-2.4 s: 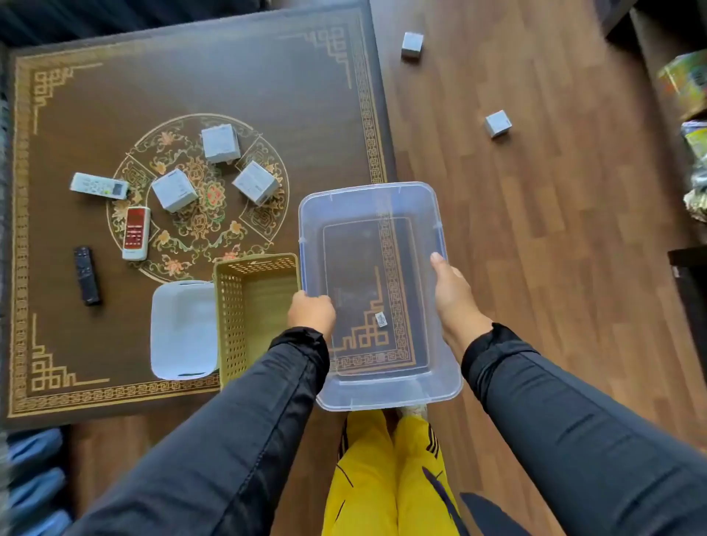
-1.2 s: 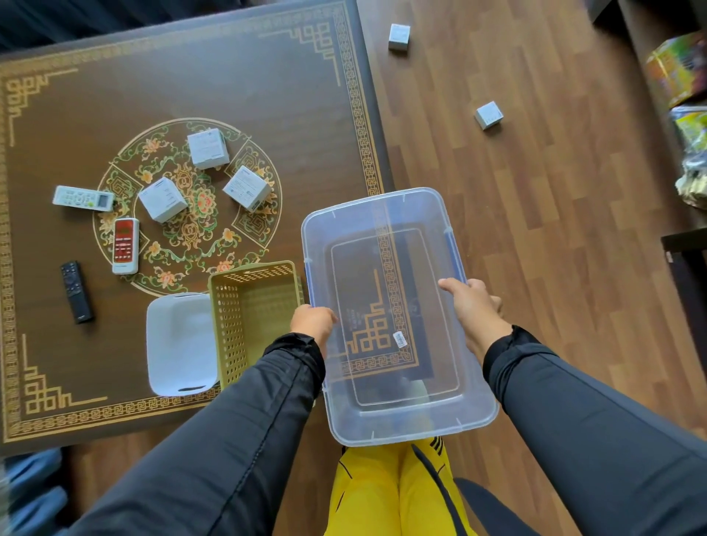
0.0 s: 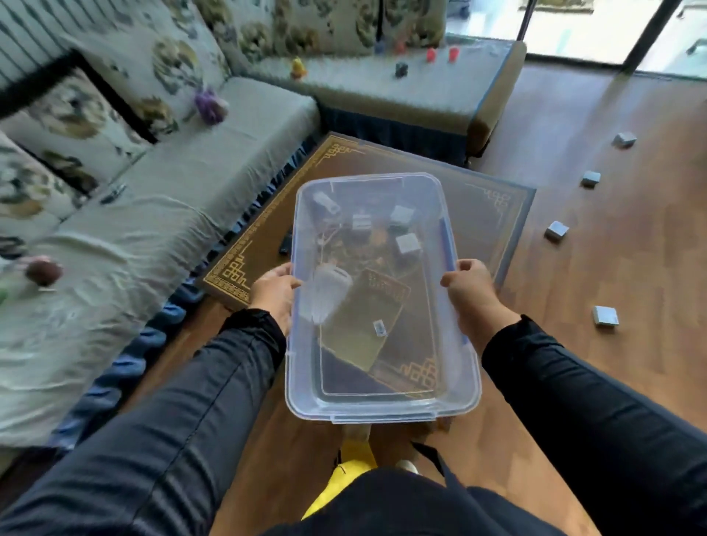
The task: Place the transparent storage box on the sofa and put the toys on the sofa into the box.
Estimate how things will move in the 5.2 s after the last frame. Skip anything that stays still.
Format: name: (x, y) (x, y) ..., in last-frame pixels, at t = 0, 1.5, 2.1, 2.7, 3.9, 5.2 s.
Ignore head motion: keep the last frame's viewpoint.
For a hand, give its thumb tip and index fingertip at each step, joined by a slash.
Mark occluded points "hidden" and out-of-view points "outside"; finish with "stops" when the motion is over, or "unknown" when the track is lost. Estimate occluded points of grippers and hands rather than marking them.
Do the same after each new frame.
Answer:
transparent storage box: (378, 298) (22, 388) outside outside outside outside
left hand: (294, 290)/(296, 267) outside outside outside outside outside
right hand: (445, 279)/(452, 267) (78, 322)/(68, 315) (21, 262)/(7, 258) outside outside (10, 288)/(8, 286)

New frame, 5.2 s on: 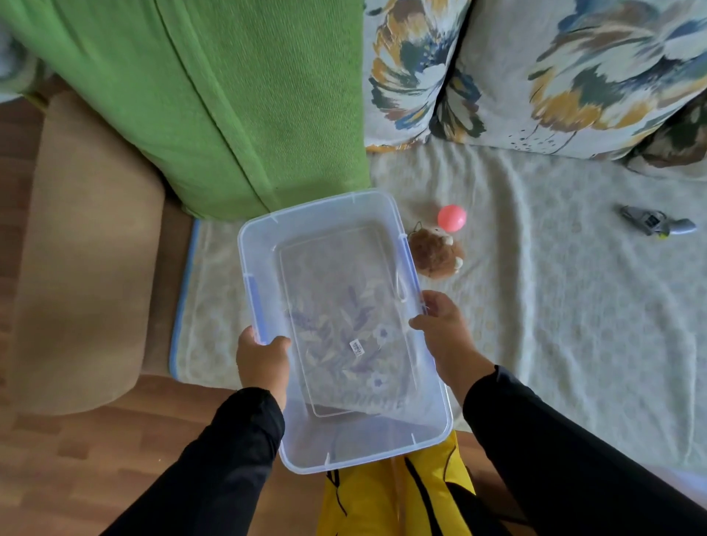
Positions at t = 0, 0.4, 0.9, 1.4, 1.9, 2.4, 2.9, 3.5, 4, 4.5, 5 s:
transparent storage box: (342, 328) (347, 323) (348, 324) (353, 314) (375, 308) (389, 312) (416, 285) (429, 273) (428, 272) (433, 280) (494, 330)
brown plush hedgehog keychain: (434, 253) (434, 253) (426, 249) (446, 258) (420, 268) (538, 220) stops
pink plastic ball: (451, 218) (451, 218) (451, 218) (451, 218) (451, 218) (451, 218) (451, 218) (447, 148) (452, 182) (440, 249) (473, 325)
left hand: (282, 338)/(249, 329) (296, 333)/(255, 327) (277, 345)/(252, 324) (275, 335)/(255, 314) (305, 331)/(283, 306) (312, 328)/(309, 325) (354, 316)/(361, 326) (356, 304)/(357, 310) (357, 303)/(354, 306) (371, 304)/(354, 304) (402, 310)/(395, 324)
right hand: (413, 324)/(414, 299) (423, 300)/(422, 282) (429, 256)/(424, 231) (437, 263)/(467, 244) (411, 283)/(453, 232) (440, 264)/(444, 239) (470, 210)/(463, 192) (459, 157)/(445, 140) (465, 173)/(458, 168) (445, 247)/(458, 223) (587, 318)/(581, 275)

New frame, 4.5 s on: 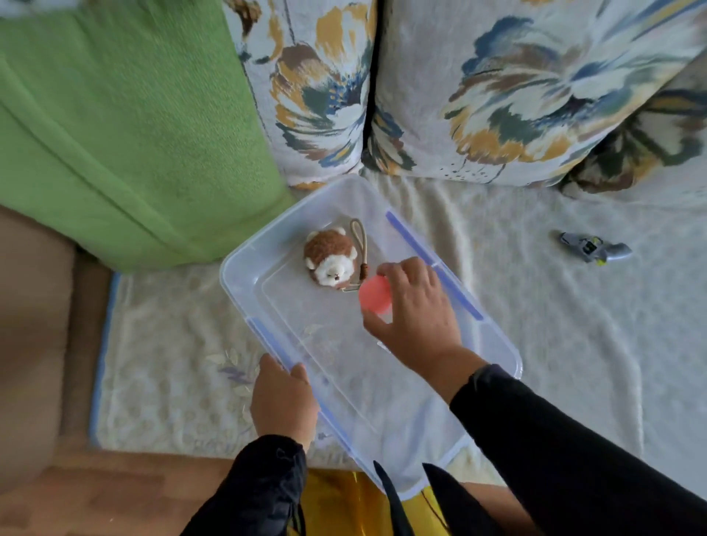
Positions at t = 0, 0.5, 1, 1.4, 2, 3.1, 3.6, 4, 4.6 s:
transparent storage box: (367, 332) (416, 406) (534, 480) (673, 483) (663, 430) (541, 331) (535, 319) (531, 317) (529, 316)
pink plastic ball: (377, 294) outside stops
silver toy revolver: (592, 248) (592, 248) (592, 248) (592, 248) (592, 248) (592, 248) (592, 248) (570, 256) (549, 269)
left hand: (295, 367)/(280, 364) (311, 391)/(302, 408) (395, 399)/(374, 421) (516, 385)/(507, 412) (530, 396)/(492, 398) (470, 317)/(451, 316) (468, 309)/(447, 308) (465, 307)/(448, 314) (465, 328)/(443, 308)
right hand: (365, 308)/(383, 276) (511, 391)/(504, 342) outside/(673, 456) outside outside (648, 307)/(634, 301) (650, 270)/(635, 258) (620, 254)/(606, 235) (613, 287)/(620, 268)

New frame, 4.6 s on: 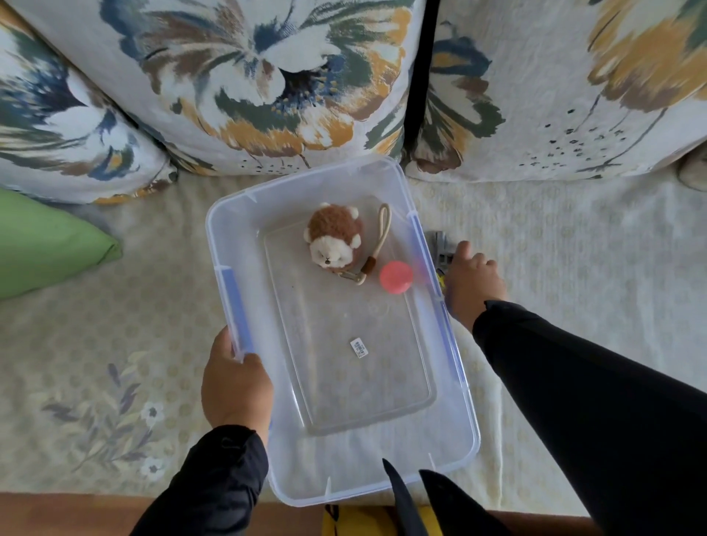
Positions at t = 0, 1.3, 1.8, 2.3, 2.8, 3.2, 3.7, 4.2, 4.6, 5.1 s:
transparent storage box: (342, 328) (555, 458) outside outside outside outside outside outside outside outside
silver toy revolver: (444, 254) (591, 353) stops
left hand: (245, 355)/(232, 333) (390, 413)/(382, 420) (652, 471)/(598, 420) outside outside outside outside outside/(690, 401) outside outside
right hand: (456, 282)/(464, 258) outside/(693, 453) outside outside outside outside outside outside outside outside

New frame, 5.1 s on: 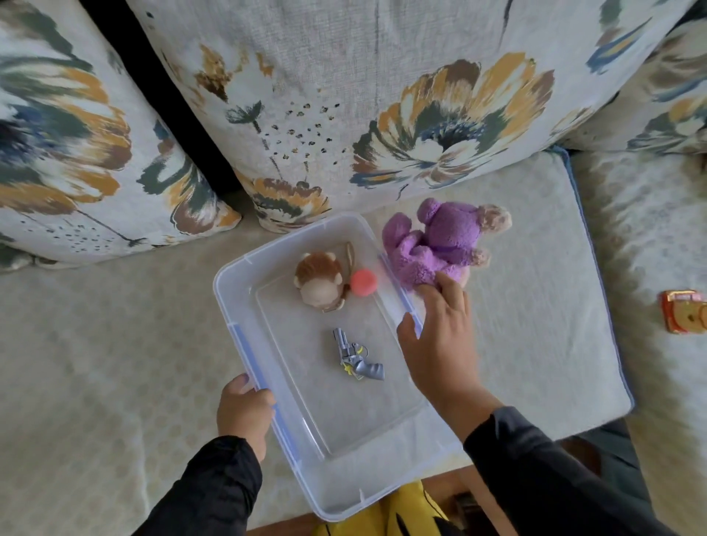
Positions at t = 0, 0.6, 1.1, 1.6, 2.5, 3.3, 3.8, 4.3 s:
transparent storage box: (337, 362) (361, 364) (429, 353) (561, 416) outside (682, 360) (619, 339) (603, 342)
purple teddy bear: (440, 245) (349, 356) (367, 394) stops
left hand: (268, 401)/(262, 384) (294, 402)/(293, 397) (342, 395)/(332, 372) (452, 436)/(454, 407) (618, 439)/(612, 417) (583, 380)/(542, 366) (544, 368)/(520, 359) (577, 369)/(531, 336)
right hand: (411, 318)/(416, 297) (388, 402)/(396, 404) (486, 418)/(483, 389) (654, 458)/(651, 434) outside outside outside/(701, 336) outside/(704, 313)

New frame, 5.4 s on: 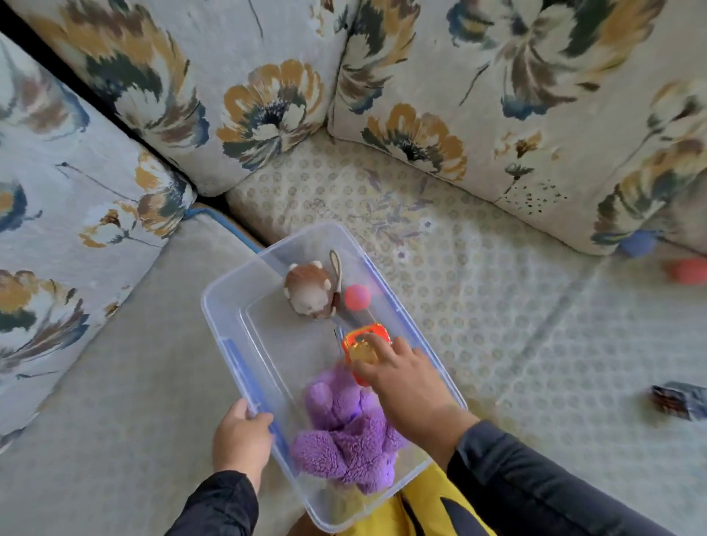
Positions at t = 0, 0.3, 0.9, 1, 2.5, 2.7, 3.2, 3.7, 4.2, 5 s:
transparent storage box: (331, 370) (374, 364) (505, 365) (527, 370) (599, 357) (592, 353) (585, 355) (621, 370) (643, 370) (633, 347)
gold lucky cat figurine: (367, 349) (419, 361) (467, 369) stops
black puzzle cube: (680, 400) (680, 400) (680, 400) (680, 400) (680, 400) (665, 400) (646, 403) (627, 362) (595, 337) (595, 337)
left hand: (262, 426)/(254, 434) (301, 389)/(294, 385) (413, 357)/(416, 343) (432, 358)/(432, 344) (578, 348)/(527, 304) (570, 344)/(524, 303) (532, 341)/(526, 309) (566, 349)/(560, 314) (594, 347)/(580, 288) (562, 297)/(566, 273)
right hand: (386, 385)/(354, 367) (447, 387)/(431, 347) (601, 435)/(589, 407) (622, 433)/(609, 407) outside outside (704, 414)/(693, 393) (706, 368)/(704, 350) outside (646, 247)/(641, 245)

